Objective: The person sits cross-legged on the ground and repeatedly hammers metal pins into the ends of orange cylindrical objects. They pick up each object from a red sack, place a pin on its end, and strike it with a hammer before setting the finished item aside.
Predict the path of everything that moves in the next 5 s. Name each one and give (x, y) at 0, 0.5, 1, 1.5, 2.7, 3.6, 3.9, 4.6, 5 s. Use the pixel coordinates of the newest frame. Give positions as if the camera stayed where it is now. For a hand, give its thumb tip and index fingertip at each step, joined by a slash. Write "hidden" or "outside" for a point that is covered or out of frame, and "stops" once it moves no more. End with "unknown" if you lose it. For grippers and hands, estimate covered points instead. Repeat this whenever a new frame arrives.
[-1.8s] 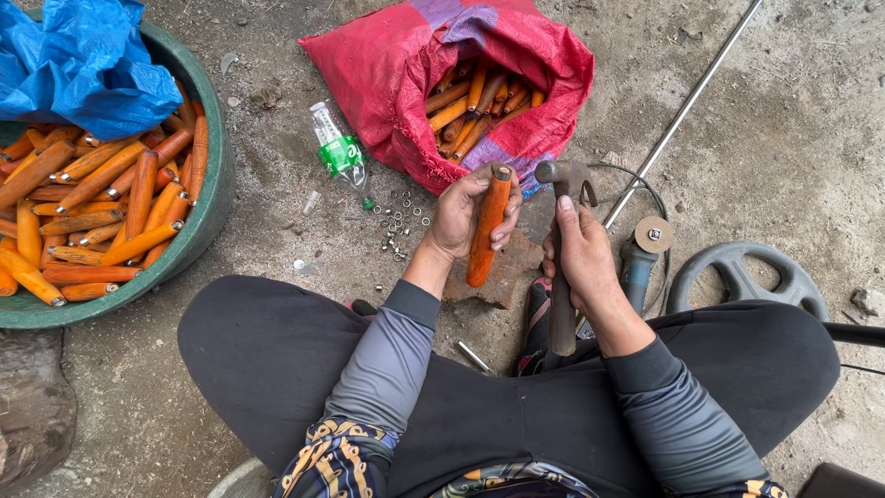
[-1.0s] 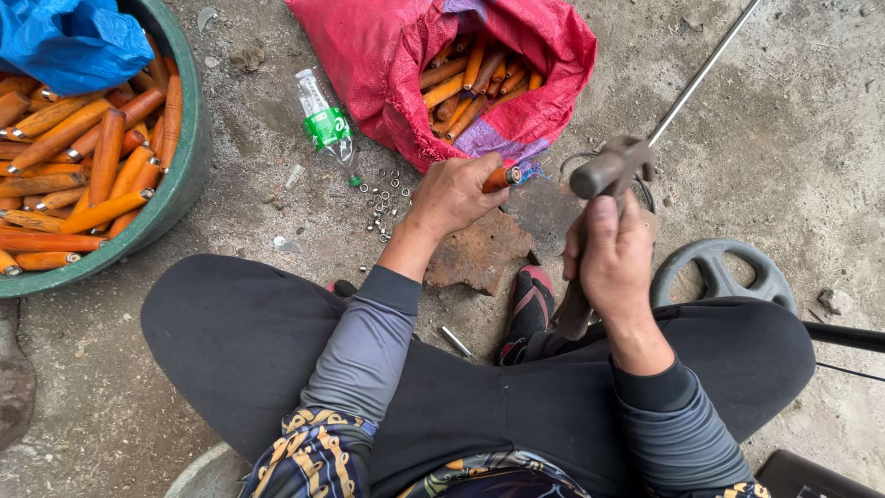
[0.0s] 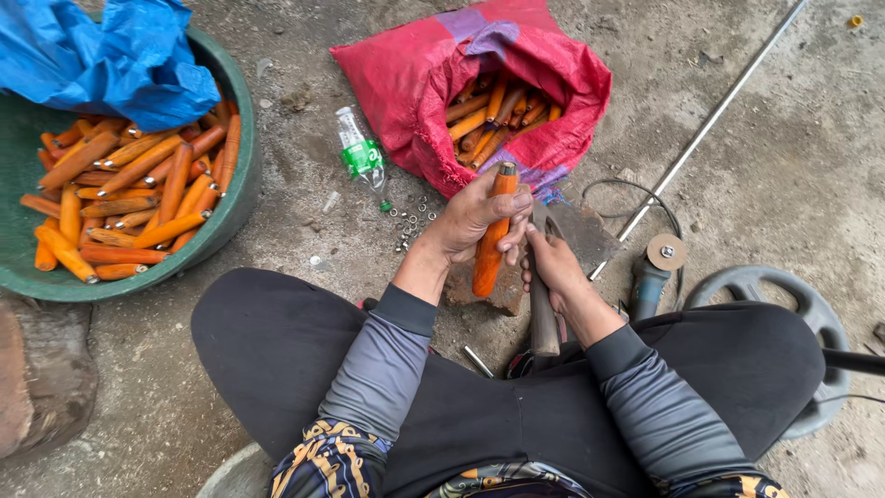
claw hammer: (541, 277) (516, 287) (509, 292) (516, 311) (544, 279) (531, 268) (543, 257) (545, 258) (518, 276)
orange wooden handle: (494, 231) (475, 214) (479, 227) (477, 226) (482, 209) hidden hidden (501, 230) (501, 213)
left hand: (524, 200)/(522, 196) (450, 139)/(477, 196) (468, 157)/(477, 206) (455, 149)/(476, 202) (508, 207)/(498, 217) (524, 244)/(525, 231) (528, 242)/(525, 236) (517, 231)/(510, 220) (516, 199)/(505, 183)
right hand: (529, 225)/(522, 245) (491, 268)/(509, 271) (498, 247)/(511, 247) (500, 221)/(487, 202) (532, 254)/(543, 266) (513, 258)/(531, 254) (522, 257)/(540, 254) (545, 227)/(544, 249) (516, 223)/(511, 241)

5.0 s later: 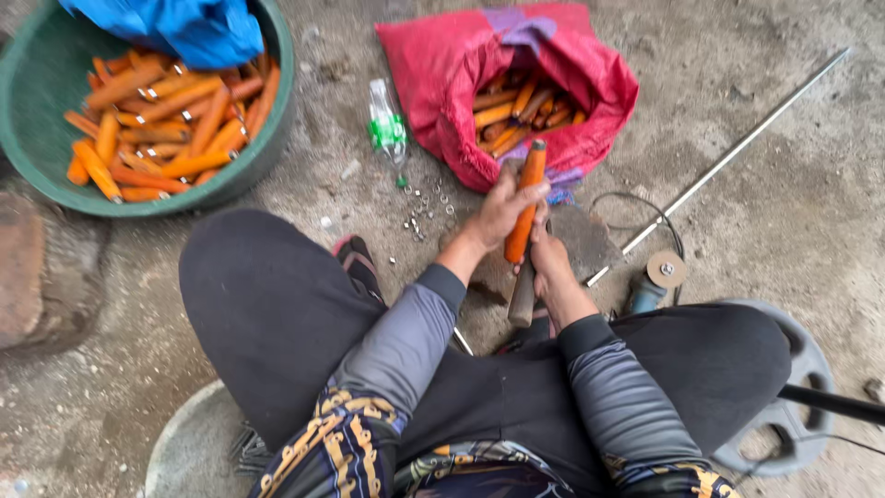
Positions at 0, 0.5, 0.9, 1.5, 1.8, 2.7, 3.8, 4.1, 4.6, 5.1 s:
claw hammer: (530, 270) (523, 263) (526, 285) (506, 280) (518, 276) (539, 243) stops
orange wooden handle: (526, 202) (407, 152) (194, 97) (201, 157) stops
orange wooden handle: hidden hidden hidden hidden hidden (517, 218) (498, 214) (501, 214) (498, 220) (499, 222)
left hand: (543, 189)/(534, 174) (406, 120)/(402, 120) (197, 121)/(182, 93) (376, 125)/(381, 114) (504, 143)/(507, 140) (448, 178)/(446, 180) (460, 175)/(468, 180) (437, 189)/(426, 185) (461, 185)/(466, 195) (472, 189)/(472, 195)
right hand: (536, 219)/(528, 236) (512, 243)/(518, 263) (509, 277)/(534, 273) (498, 276)/(523, 273) (504, 268)/(524, 263) (509, 230)/(524, 233) (497, 230)/(508, 220) (499, 233)/(513, 222) stops

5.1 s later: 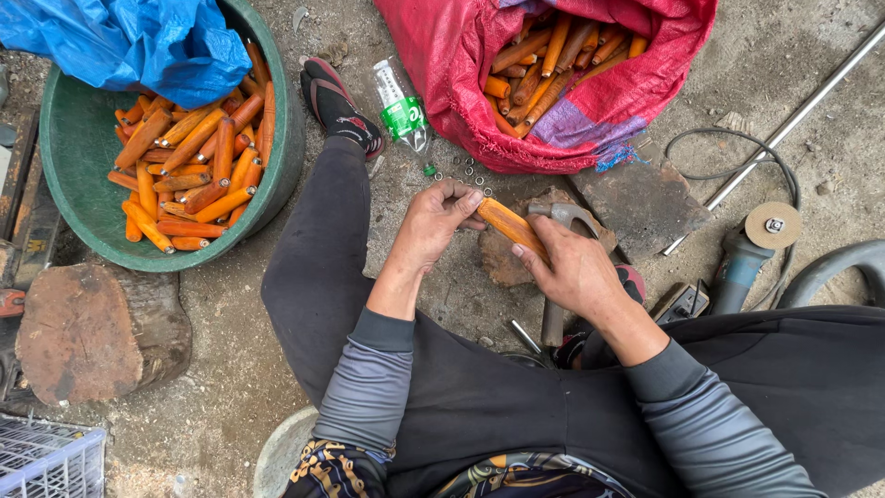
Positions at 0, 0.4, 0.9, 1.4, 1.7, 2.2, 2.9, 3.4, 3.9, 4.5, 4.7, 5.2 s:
claw hammer: (556, 270) (556, 270) (575, 253) (579, 254) (555, 257) (562, 260) (543, 269) (550, 268) (600, 263) (571, 264) (552, 267) (550, 266)
orange wooden handle: (513, 228) (517, 217) (531, 203) (557, 212) (555, 212) hidden hidden hidden (538, 229) (555, 206) hidden hidden
small metal ring: (478, 202) (500, 181) (533, 197) (567, 208) hidden hidden hidden hidden (551, 164) (561, 203) hidden hidden
left hand: (474, 194)/(479, 196) (519, 212)/(522, 198) (557, 205)/(545, 207) (580, 221)/(579, 204) (581, 224)/(581, 201) (587, 221)/(588, 194) (590, 226)/(583, 184) (580, 226)/(578, 188) (561, 189)/(552, 169) (581, 216)/(576, 196) (585, 222)/(583, 200) (588, 230)/(585, 200)
right hand: (515, 251)/(529, 225) (511, 249)/(535, 213) (568, 240)/(589, 242) (584, 265)/(610, 271) (571, 267)/(600, 274) (577, 269)/(604, 278) (559, 267)/(594, 266) (564, 269)/(598, 273) (623, 234)/(612, 261) (584, 257)/(599, 271) (572, 264)/(590, 272) (567, 269)/(599, 264)

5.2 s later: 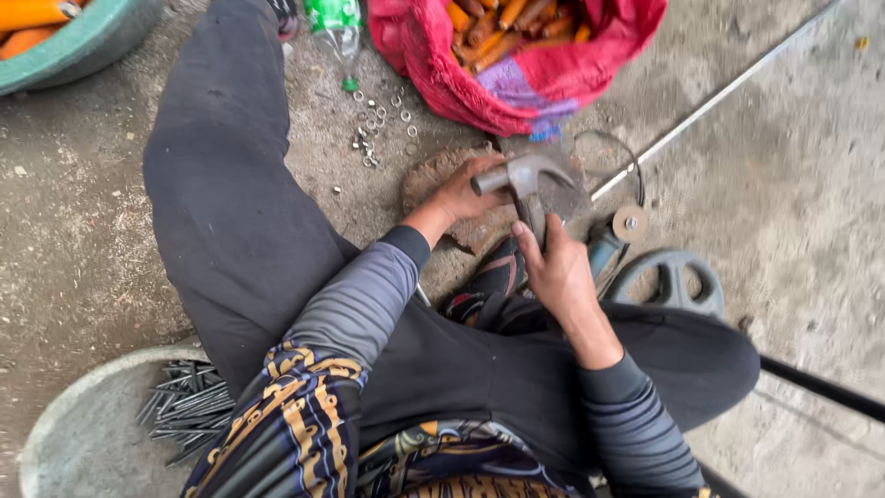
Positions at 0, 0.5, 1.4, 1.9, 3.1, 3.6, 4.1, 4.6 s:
claw hammer: (531, 214) (529, 218) (526, 215) (543, 221) (547, 199) (530, 213) (519, 210) (503, 229)
orange wooden handle: hidden hidden hidden (486, 179) (495, 159) (492, 155) (488, 149) (484, 143)
small metal ring: hidden hidden hidden (504, 115) (498, 157) (496, 132) (493, 104) (490, 71)
left hand: (517, 199)/(520, 171) (516, 200)/(519, 167) (511, 194)/(515, 162) (514, 138)/(509, 121) (516, 168)/(503, 155) (518, 187)/(520, 158) (511, 175)/(510, 145) (478, 107)/(492, 117)
right hand: (520, 225)/(542, 226) (516, 226)/(539, 228) (513, 220)/(530, 224) (538, 200)/(524, 227) (536, 192)/(531, 207) (526, 217)/(534, 221) (512, 211)/(520, 223) (485, 216)/(494, 235)

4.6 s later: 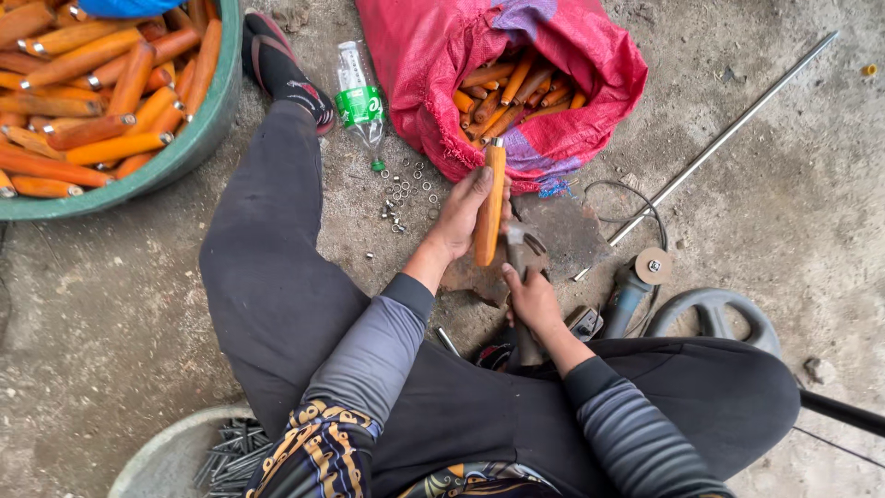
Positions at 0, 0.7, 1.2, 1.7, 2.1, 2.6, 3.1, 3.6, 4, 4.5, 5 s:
claw hammer: (520, 277) (512, 290) (512, 290) (512, 290) (512, 290) (514, 250) (525, 252) stops
orange wooden handle: (489, 203) (520, 230) (530, 244) (504, 250) (417, 254) (426, 272) (329, 208) (147, 86) stops
red woven sack: (501, 86) (501, 86) (501, 86) (501, 86) (501, 86) (501, 86) (501, 86) (501, 86) (565, 95) (532, 108) (540, 130)
small metal ring: (496, 142) (538, 178) (527, 188) (501, 195) (416, 209) (419, 227) hidden hidden hidden hidden hidden
left hand: (488, 172)/(503, 179) (513, 191)/(531, 195) (512, 189)/(542, 197) (489, 190)/(510, 212) (430, 209)/(414, 220) (434, 225)/(420, 231) (100, 74)/(152, 82) (482, 99)/(456, 41) (516, 117)/(503, 124) (443, 78)/(420, 35) (491, 154)/(488, 139)
right hand: (506, 266)/(516, 283) (524, 229)/(503, 227) (523, 222)/(508, 247) (510, 234)/(496, 259) (523, 258)/(540, 276) (512, 231)/(539, 229) (533, 251)/(567, 218) (543, 275)/(550, 223) (548, 276)/(545, 225) (540, 298)/(537, 252) (536, 307)/(532, 264)

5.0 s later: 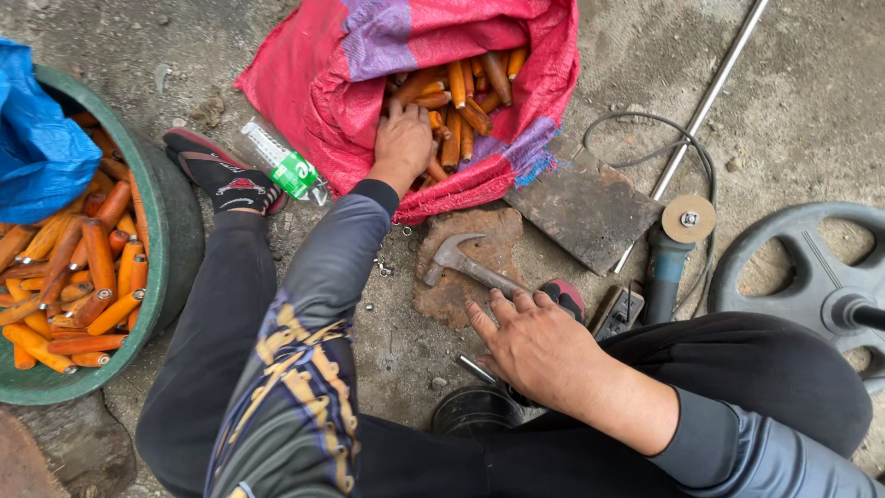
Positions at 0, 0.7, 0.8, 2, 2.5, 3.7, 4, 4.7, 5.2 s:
claw hammer: (484, 275) (484, 275) (484, 275) (484, 275) (484, 275) (542, 244) (566, 252) (517, 288) (524, 280)
orange wooden handle: (409, 91) (502, 241) (493, 247) (436, 293) (437, 304) (418, 236) (475, 233) (482, 235) (486, 236)
small metal ring: hidden hidden hidden (378, 267) (397, 284) (416, 230) (479, 227) hidden hidden
left hand: (432, 133)/(424, 114) (483, 329)/(472, 310) (413, 259)/(410, 252) (367, 270)/(375, 260) (387, 291)/(392, 277) (445, 219)/(442, 237) (501, 231)/(492, 219) (506, 250)/(498, 210) (506, 240)/(502, 214)
right hand: (487, 358)/(474, 299) (488, 229)/(482, 222) (468, 251)/(475, 244) (436, 322)/(454, 289) (435, 333)/(454, 301) (532, 270)/(547, 273) (537, 313)/(562, 300) (511, 327)/(548, 312) (510, 320)/(549, 304)

